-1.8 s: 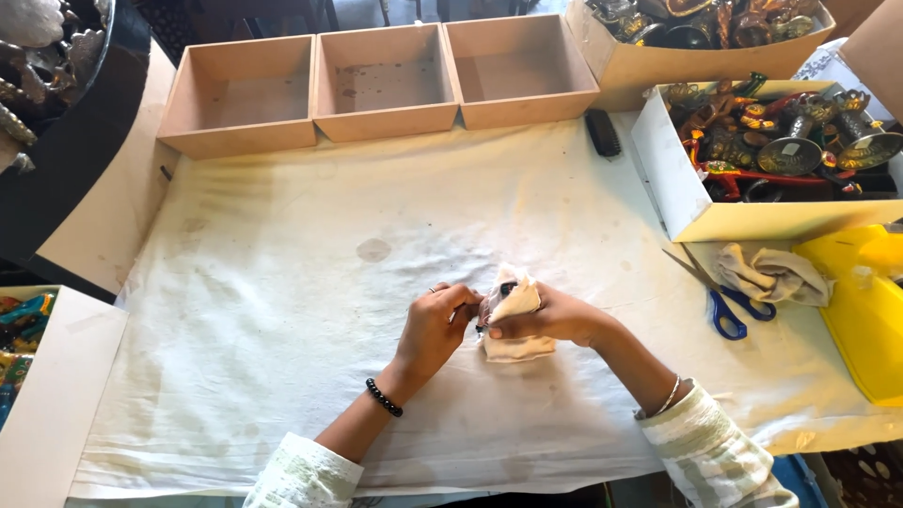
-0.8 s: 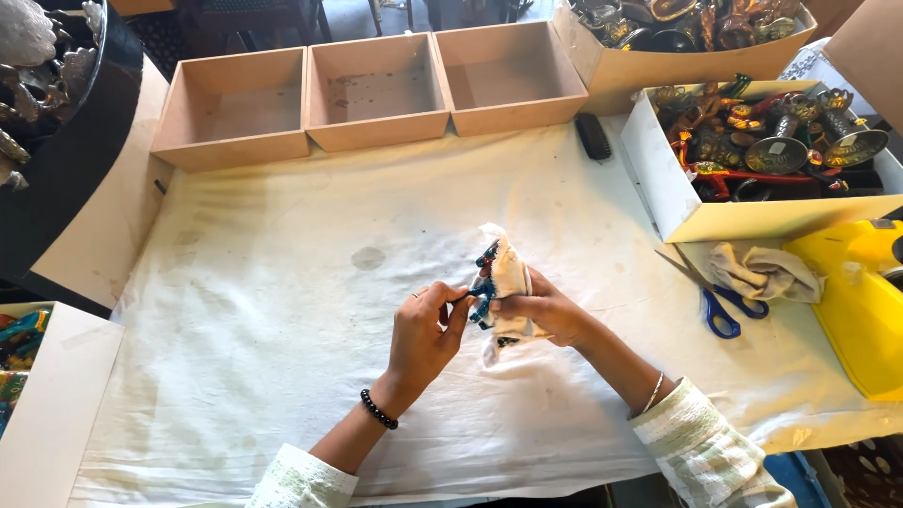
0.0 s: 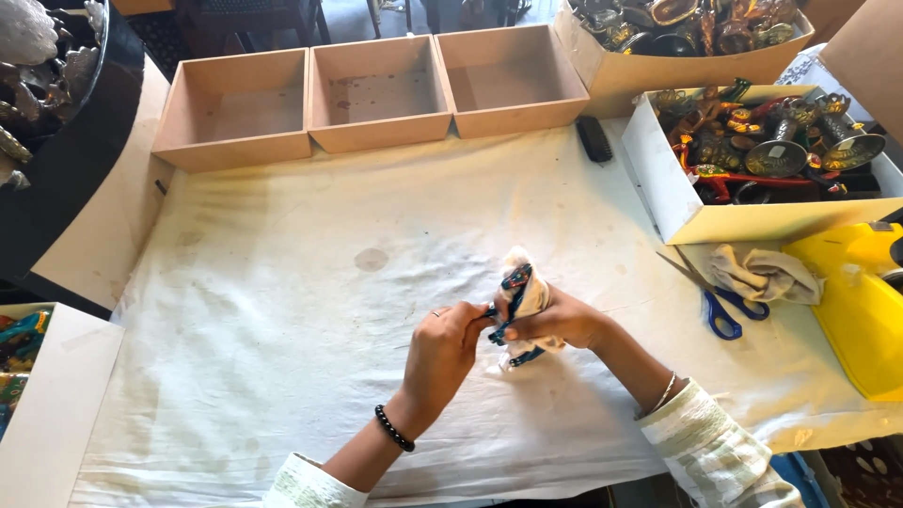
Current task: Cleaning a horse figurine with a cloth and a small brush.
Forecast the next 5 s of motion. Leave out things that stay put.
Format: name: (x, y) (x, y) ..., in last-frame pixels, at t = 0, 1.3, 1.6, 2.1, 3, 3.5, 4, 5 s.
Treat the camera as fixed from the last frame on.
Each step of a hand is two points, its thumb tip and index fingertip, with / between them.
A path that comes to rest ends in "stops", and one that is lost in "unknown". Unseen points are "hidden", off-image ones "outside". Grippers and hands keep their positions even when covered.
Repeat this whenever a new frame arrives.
teal painted horse figurine: (509, 313) (466, 273) (469, 297) (503, 328) (440, 256) (467, 279) (525, 286) (496, 308)
small white cloth: (528, 301) (473, 297) (493, 301) (495, 289) (496, 283) (471, 291) (491, 311) (518, 260)
left hand: (485, 318)/(482, 312) (455, 317)/(453, 308) (464, 309)/(457, 317) (476, 325)/(475, 323) (410, 276)/(412, 282) (440, 314)/(450, 292) (492, 337)/(486, 301) (479, 317)/(477, 295)
right hand: (506, 339)/(503, 314) (463, 342)/(460, 301) (486, 293)/(493, 281) (485, 305)/(488, 248) (513, 284)/(508, 235) (508, 285)/(530, 231) (505, 285)/(523, 283) (534, 255)/(519, 260)

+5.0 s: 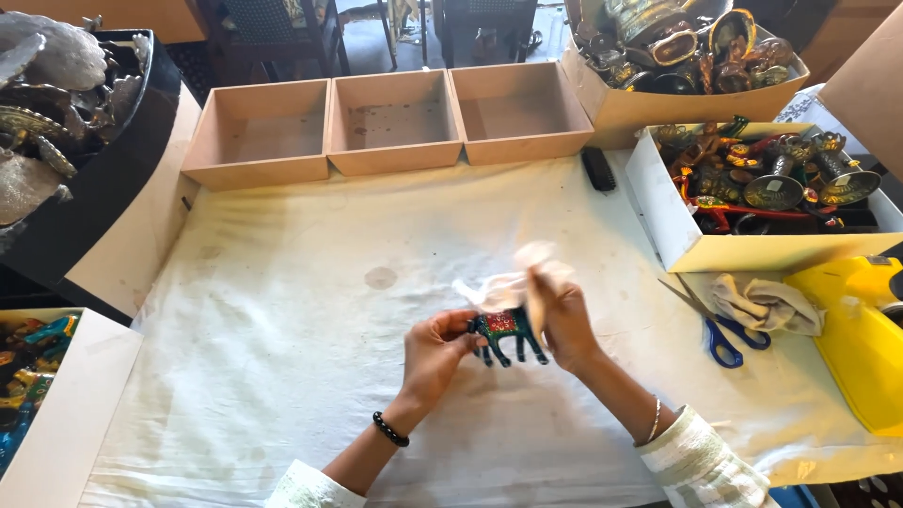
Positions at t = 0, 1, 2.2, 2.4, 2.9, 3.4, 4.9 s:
teal painted horse figurine: (501, 329) (464, 318) (478, 318) (483, 314) (480, 312) (478, 319) (466, 304)
small white cloth: (522, 282) (491, 286) (513, 314) (518, 311) (509, 322) (501, 313) (479, 300)
left hand: (484, 338)/(482, 316) (478, 332)/(468, 292) (474, 322)/(474, 290) (475, 322)/(463, 284) (474, 323)/(464, 283) (479, 334)/(483, 294) (474, 332)/(464, 295)
right hand: (538, 278)/(524, 283) (492, 348)/(483, 301) (512, 316)/(516, 290) (515, 295)/(524, 290) (507, 321)/(507, 294) (502, 303)/(526, 299) (500, 330)/(480, 301)

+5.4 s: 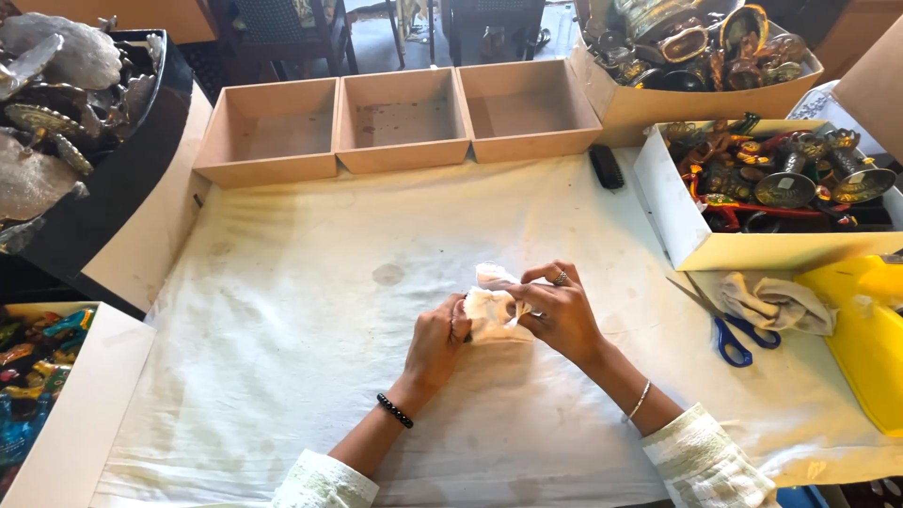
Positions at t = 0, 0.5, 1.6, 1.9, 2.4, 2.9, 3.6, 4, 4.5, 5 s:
teal painted horse figurine: (483, 316) (483, 315) (484, 286) (470, 298) (477, 301) (480, 313) (492, 286) (493, 293) (502, 295) (482, 291)
small white cloth: (492, 305) (543, 271) (481, 327) (502, 305) (492, 322) (499, 311) (483, 326) (486, 329) (489, 328) (487, 319)
left hand: (463, 299)/(470, 307) (445, 287)/(465, 312) (456, 292)/(467, 284) (449, 290)/(466, 282) (460, 296)/(477, 288) (460, 298)/(480, 296) (460, 299)/(469, 282) (474, 313)/(472, 280) (476, 314)/(483, 283) (482, 316)/(477, 283)
right hand: (517, 313)/(507, 289) (556, 289)/(557, 260) (493, 323)/(466, 302) (522, 311)/(489, 278) (512, 330)/(485, 295) (510, 322)/(480, 280) (497, 327)/(465, 314) (508, 325)/(494, 318) (503, 335)/(489, 325) (507, 315)/(492, 308)

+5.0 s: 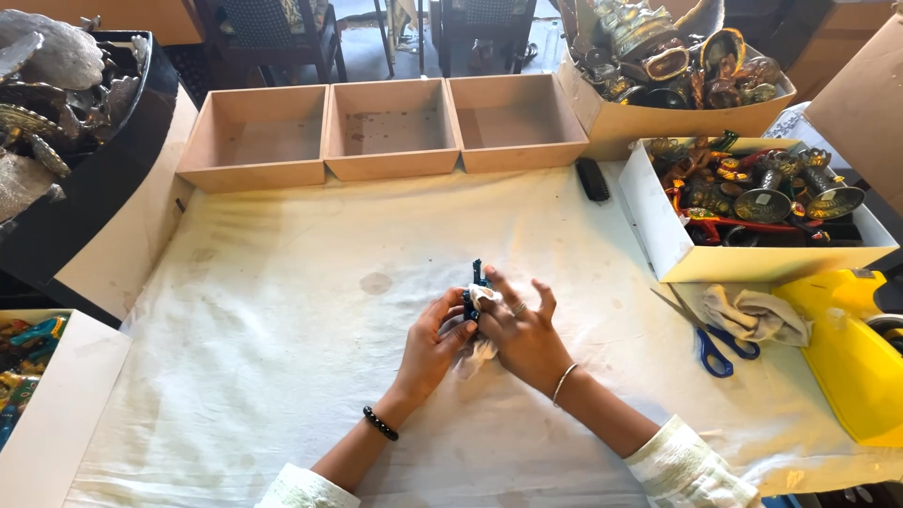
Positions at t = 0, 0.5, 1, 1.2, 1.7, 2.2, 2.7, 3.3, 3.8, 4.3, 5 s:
small white cloth: (480, 327) (493, 330) (504, 342) (507, 342) (500, 329) (472, 309) (483, 306) (468, 330) (507, 289) (483, 294) (495, 313)
left hand: (474, 323)/(470, 291) (447, 310)/(449, 284) (457, 319)/(469, 293) (474, 323)/(473, 290) (449, 309)/(451, 289) (466, 342)/(460, 301) (478, 349)/(467, 305) (475, 348)/(466, 285) (473, 315)/(479, 306) (459, 305)/(479, 307) (440, 298)/(459, 294)
right hand: (499, 324)/(484, 316) (505, 320)/(500, 327) (519, 336)/(501, 330) (508, 329)/(504, 329) (508, 324)/(500, 321) (490, 341)/(471, 322) (491, 337)/(481, 322) (483, 345)/(466, 334) (513, 302)/(503, 281) (501, 321)/(478, 303) (501, 313)/(497, 298)

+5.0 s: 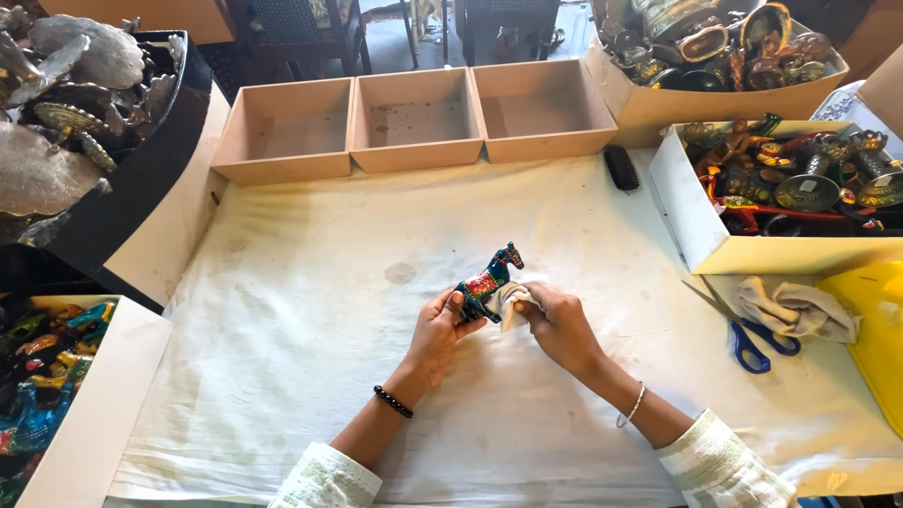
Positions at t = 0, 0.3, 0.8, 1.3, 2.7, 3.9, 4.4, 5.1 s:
teal painted horse figurine: (485, 284) (482, 284) (469, 278) (490, 308) (525, 307) (515, 298) (513, 294) (524, 302)
small white cloth: (514, 303) (530, 307) (512, 293) (508, 314) hidden (531, 311) (531, 310) (548, 303)
left hand: (458, 289)/(477, 285) (450, 283)/(477, 283) (439, 277)/(465, 281) (485, 302)/(497, 288) (510, 338)/(520, 298) (505, 322)/(515, 295) (502, 321)/(507, 292) (507, 332)/(515, 296)
right hand: (519, 304)/(516, 289) (530, 305)/(520, 313) (521, 315)/(511, 302) (536, 325)/(501, 283) (531, 321)/(522, 316) (532, 305)/(517, 304) (522, 316)/(510, 307) (531, 332)/(519, 285)

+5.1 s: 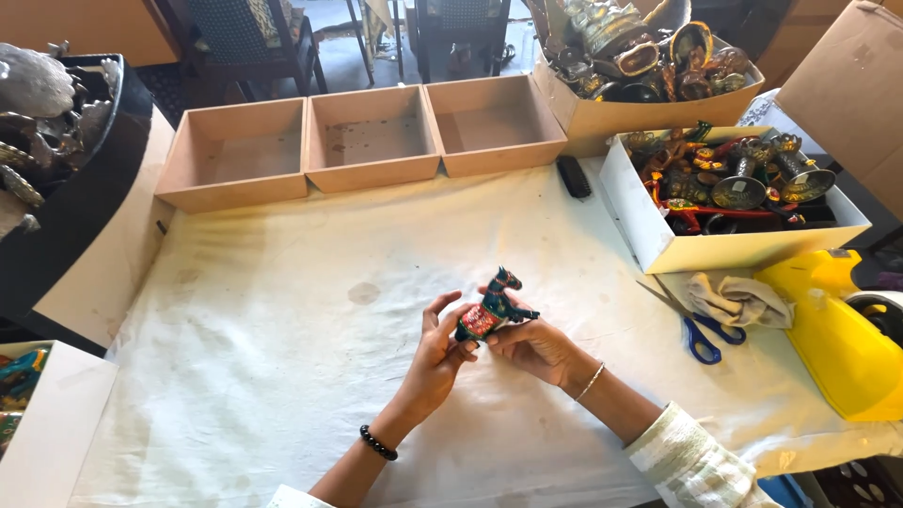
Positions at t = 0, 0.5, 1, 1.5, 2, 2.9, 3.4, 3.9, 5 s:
teal painted horse figurine: (487, 312) (447, 289) (486, 337) (497, 304) (473, 326) (468, 307) (477, 304) (475, 311) (494, 344)
small white cloth: (510, 311) (522, 304) (503, 337) hidden hidden (481, 301) (472, 314) (512, 294) (560, 285)
left hand: (473, 343)/(477, 306) (441, 311)/(453, 299) (484, 356)/(490, 327) (468, 346)/(478, 324) (478, 339)/(482, 325) (463, 326)/(472, 308) (469, 330)/(479, 320) (464, 325)/(476, 311) (487, 360)/(491, 322)
right hand: (495, 341)/(481, 296) (506, 297)/(513, 280) (506, 304)/(480, 291) (480, 364)/(438, 335) (496, 335)/(467, 295) (494, 312)/(480, 290) (485, 328)/(471, 308) (556, 262)/(555, 257) (489, 308)/(516, 318)

